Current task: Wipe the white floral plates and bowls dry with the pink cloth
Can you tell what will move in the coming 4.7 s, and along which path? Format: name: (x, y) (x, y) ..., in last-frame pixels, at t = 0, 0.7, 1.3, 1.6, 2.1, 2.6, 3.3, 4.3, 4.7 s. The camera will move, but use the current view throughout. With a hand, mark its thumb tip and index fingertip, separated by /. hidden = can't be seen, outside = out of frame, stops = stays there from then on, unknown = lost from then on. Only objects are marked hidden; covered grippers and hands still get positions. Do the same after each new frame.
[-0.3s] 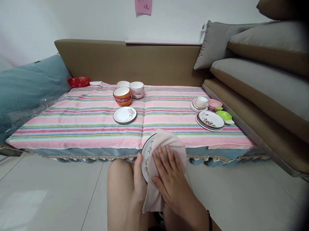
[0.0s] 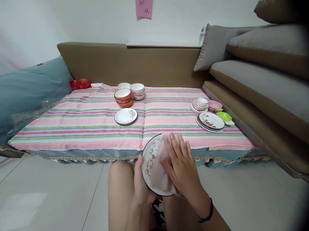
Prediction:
white floral plate with dark rim: (162, 164) (160, 167) (162, 190) (164, 192) (164, 147) (166, 197) (162, 159) (165, 166) (165, 154)
pink cloth: (166, 166) (174, 165) (173, 176) (172, 176) (172, 160) (175, 182) (169, 162) (172, 172) (170, 161)
left hand: (145, 153)/(158, 150) (136, 154)/(151, 151) (146, 157)/(156, 155) (149, 156)/(161, 156) (152, 150)/(147, 141) (158, 171)/(162, 151) (147, 149)/(145, 140) (145, 150)/(146, 143) (144, 151)/(146, 146)
right hand: (161, 160)/(163, 139) (176, 148)/(180, 157) (161, 160)/(168, 164) (161, 163)/(162, 167) (181, 145)/(177, 143) (162, 162)/(171, 169) (158, 167)/(155, 147) (179, 145)/(181, 154) (184, 149)/(180, 147)

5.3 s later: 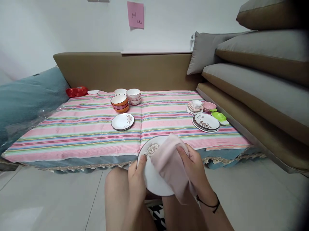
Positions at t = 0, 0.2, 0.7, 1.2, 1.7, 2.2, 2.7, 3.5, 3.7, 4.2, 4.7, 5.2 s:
white floral plate with dark rim: (162, 166) (161, 156) (163, 177) (161, 167) (168, 175) (157, 156) (160, 162) (163, 174) (160, 156) (164, 170) (161, 198) (159, 146)
pink cloth: (173, 167) (167, 162) (175, 175) (174, 173) (177, 171) (165, 163) (169, 166) (172, 172) (165, 161) (172, 167) (177, 189) (165, 158)
left hand: (150, 154)/(153, 165) (141, 158)/(148, 155) (150, 159)/(150, 169) (144, 155)/(148, 163) (150, 158)/(152, 157) (142, 156)/(149, 156) (149, 162)/(147, 162) (148, 156)/(149, 163) (145, 152)/(148, 154) (153, 160)/(149, 169) (154, 169)/(155, 172) (147, 147)/(152, 149)
right hand: (177, 147)/(175, 151) (178, 151)/(176, 149) (174, 154)/(173, 157) (176, 149)/(172, 148) (179, 154)/(176, 154) (174, 149)/(172, 145) (176, 151)/(171, 151) (175, 148)/(171, 149) (175, 151)/(173, 149) (175, 148)/(173, 151) (162, 160)/(174, 167) (171, 150)/(171, 145)

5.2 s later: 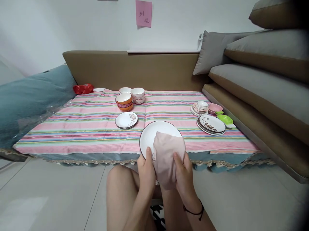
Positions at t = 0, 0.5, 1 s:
white floral plate with dark rim: (162, 145) (161, 205) (159, 163)
pink cloth: (168, 157) (177, 193) (169, 173)
left hand: (150, 146)/(155, 148) (159, 173)/(155, 176) (144, 147)/(146, 151)
right hand: (175, 150)/(175, 145) (165, 165)/(168, 173) (172, 149)/(169, 148)

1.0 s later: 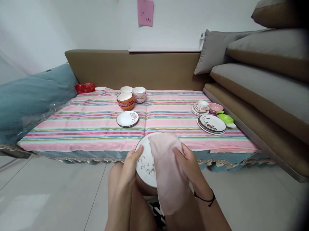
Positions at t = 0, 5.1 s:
white floral plate with dark rim: (159, 160) (162, 154)
pink cloth: (169, 171) (175, 164)
left hand: (145, 145)/(147, 149) (150, 155)/(149, 152)
right hand: (173, 147)/(170, 146) (191, 151)/(184, 160)

